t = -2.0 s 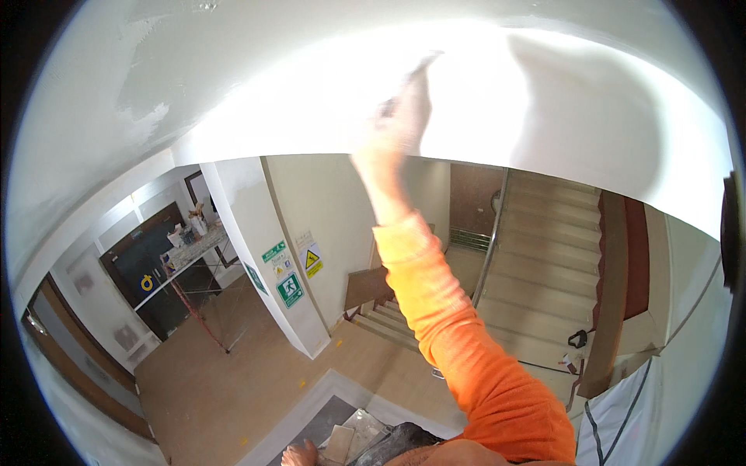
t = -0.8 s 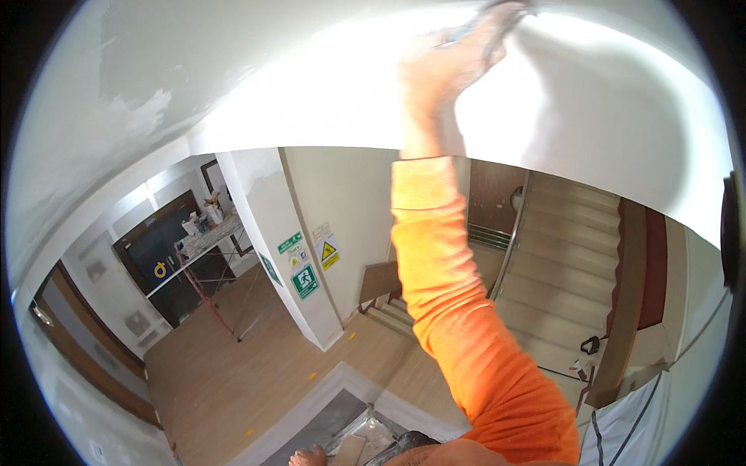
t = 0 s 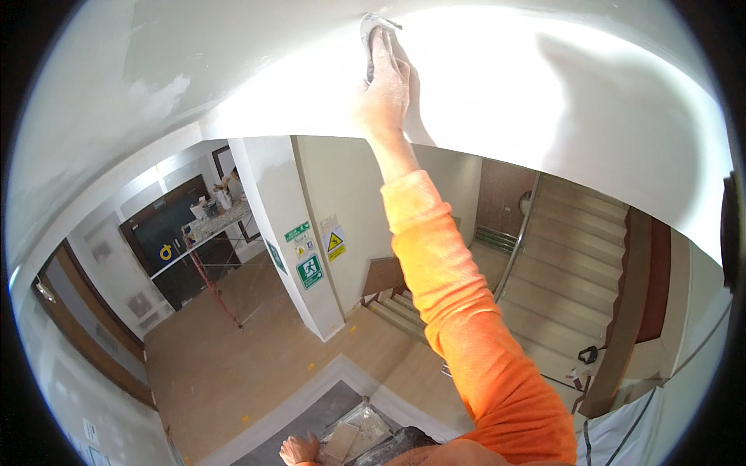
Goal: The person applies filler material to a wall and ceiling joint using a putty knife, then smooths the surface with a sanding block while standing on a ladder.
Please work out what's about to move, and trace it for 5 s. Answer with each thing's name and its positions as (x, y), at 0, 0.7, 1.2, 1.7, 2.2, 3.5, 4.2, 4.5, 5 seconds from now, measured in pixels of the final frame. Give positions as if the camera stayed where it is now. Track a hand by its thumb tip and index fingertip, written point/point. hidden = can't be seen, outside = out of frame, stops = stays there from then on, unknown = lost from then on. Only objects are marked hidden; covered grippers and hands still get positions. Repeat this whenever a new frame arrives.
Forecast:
grey sandpaper sheet: (375, 30) (427, 28) (517, 56) (338, 72) hidden (545, 16) (426, 30) (613, 87) (387, 27)
right hand: (370, 79)/(389, 28) (417, 39)/(454, 1) (462, 56)/(508, 43) (337, 93)/(351, 50) unknown

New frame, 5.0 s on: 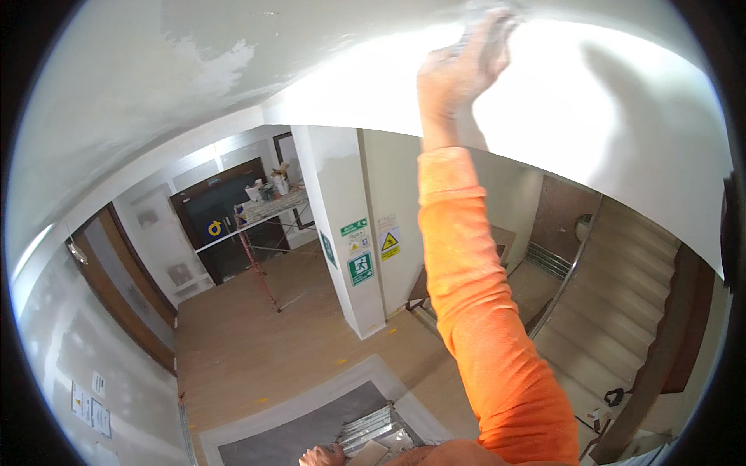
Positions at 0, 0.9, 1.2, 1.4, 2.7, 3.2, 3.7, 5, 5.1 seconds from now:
grey sandpaper sheet: (490, 21) (532, 443) outside (508, 465) outside hidden hidden hidden hidden
left hand: (328, 455)/(321, 446) (347, 435)/(332, 438) (349, 430)/(345, 432) (347, 430)/(341, 435) (344, 431)/(330, 427) (339, 433)/(325, 434) (340, 433)/(325, 434) (331, 442)/(335, 421) (335, 439)/(337, 420)
right hand: (459, 47)/(498, 12) outside/(529, 464) outside outside outside unknown

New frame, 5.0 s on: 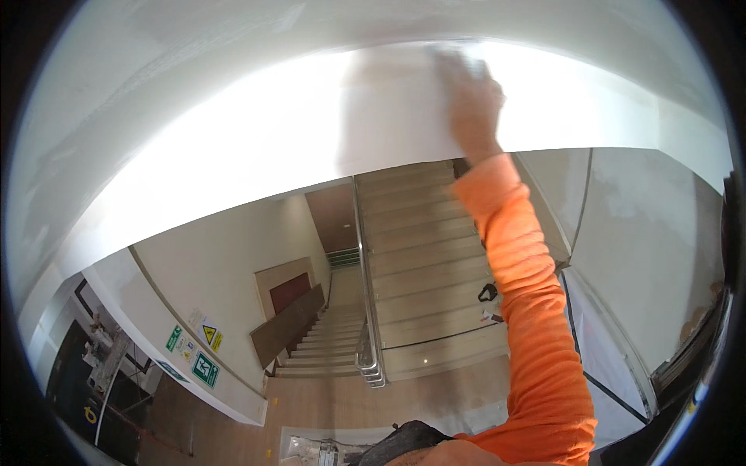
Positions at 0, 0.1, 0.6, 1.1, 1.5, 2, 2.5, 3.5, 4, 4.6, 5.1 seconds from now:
grey sandpaper sheet: (459, 56) (520, 61) (517, 59) (338, 75) (177, 154) (174, 147) (194, 130) (435, 64) (541, 64) (187, 141) (234, 108)
right hand: (474, 96)/(459, 58) (497, 93)/(489, 56) (496, 86)/(498, 55) (316, 111)/(316, 72) (163, 186)/(154, 167) (178, 176)/(167, 165) (194, 158)/(189, 148) (459, 74)/(432, 55) (559, 97)/(540, 66) (190, 172)/(176, 157) (235, 140)/(220, 123)

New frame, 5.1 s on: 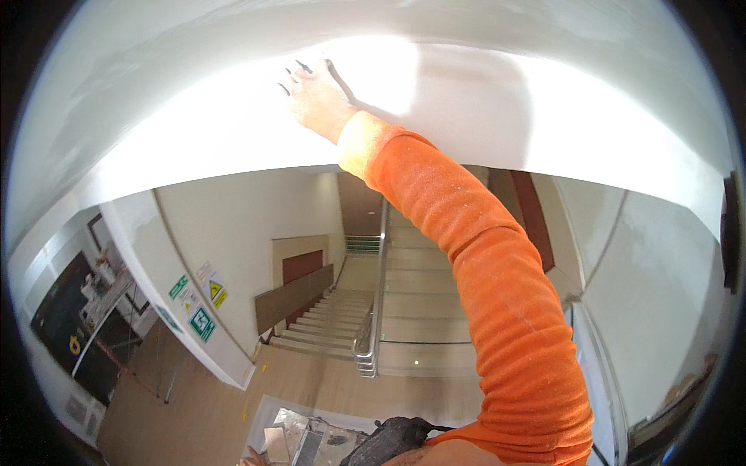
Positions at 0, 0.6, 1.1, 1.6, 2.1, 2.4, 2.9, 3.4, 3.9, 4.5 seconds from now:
grey sandpaper sheet: (303, 70) (580, 96) (689, 181) (664, 129) (588, 89) (466, 61) (342, 74) (173, 138) (179, 119) (328, 68)
left hand: (255, 455)/(241, 458) (257, 452)/(245, 449) (256, 449)/(247, 446) (255, 453)/(249, 448) (262, 451)/(257, 457) (271, 453)/(265, 458) (276, 460)/(273, 463) (274, 458)/(276, 464) (268, 458)/outside (261, 449)/(262, 458)
right hand: (297, 102)/(285, 81) (595, 114)/(581, 86) (678, 199)/(685, 179) (651, 134)/(654, 128) (571, 86)/(582, 88) (441, 62)/(448, 69) (308, 76)/(321, 63) (164, 165)/(159, 151) (183, 140)/(177, 128) (335, 86)/(316, 72)

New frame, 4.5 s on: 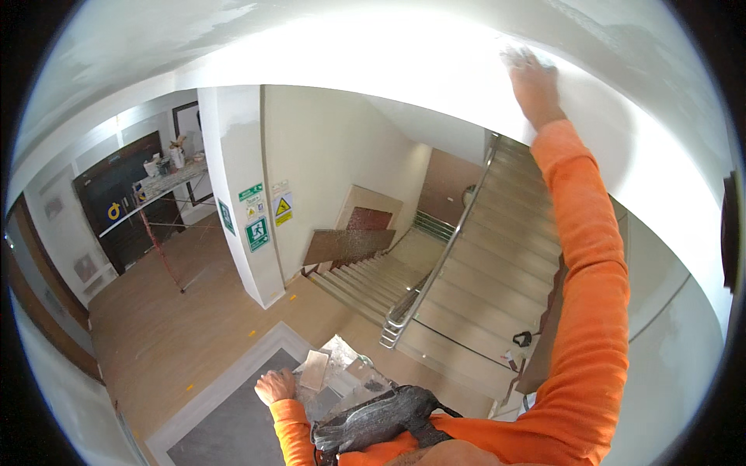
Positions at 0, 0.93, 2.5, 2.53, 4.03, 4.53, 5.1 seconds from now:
grey sandpaper sheet: (516, 55) (478, 446) (363, 313) (360, 298) (417, 252) (349, 327) (298, 345)
left hand: (281, 373)/(276, 382) (279, 370)/(270, 379) (275, 379)/(274, 394) (275, 379)/(275, 395) (278, 381)/(272, 376) (324, 391)/(298, 374) (299, 358)/(280, 343)
right hand: (518, 72)/(505, 53) (482, 436)/(483, 444) (363, 315)/(358, 314) (375, 298)/(370, 296) (404, 278)/(402, 271) (353, 323)/(349, 318) (316, 365)/(303, 362)

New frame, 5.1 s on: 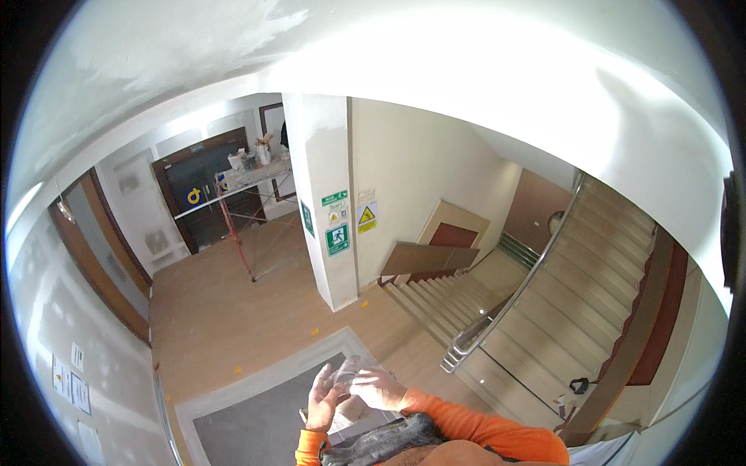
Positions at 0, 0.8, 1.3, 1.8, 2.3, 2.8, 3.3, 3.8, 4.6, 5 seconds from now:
grey sandpaper sheet: (347, 372) (295, 401) (307, 403) (325, 380) (334, 398) (338, 398) (334, 396) (337, 394) (353, 356) (506, 108)
tan sanding block: (353, 407) (355, 402) (351, 387) (334, 392) (339, 395) (339, 402) (343, 401) hidden hidden hidden
left hand: (343, 386)/(330, 366) (277, 404)/(285, 403) (288, 404)/(299, 402) (314, 394)/(325, 389) (324, 400)/(328, 389) (323, 401)/(324, 387) (330, 403)/(322, 386) (335, 399)/(323, 391) (358, 372)/(342, 356) (364, 379)/(354, 375)
right hand: (360, 394)/(347, 390) (364, 392)/(353, 386) (365, 398)/(350, 383) (346, 403)/(337, 386) (348, 390)/(344, 373) (362, 402)/(347, 388) (365, 401)/(351, 385) (360, 409)/(351, 392) (369, 367)/(359, 353) (504, 132)/(489, 112)

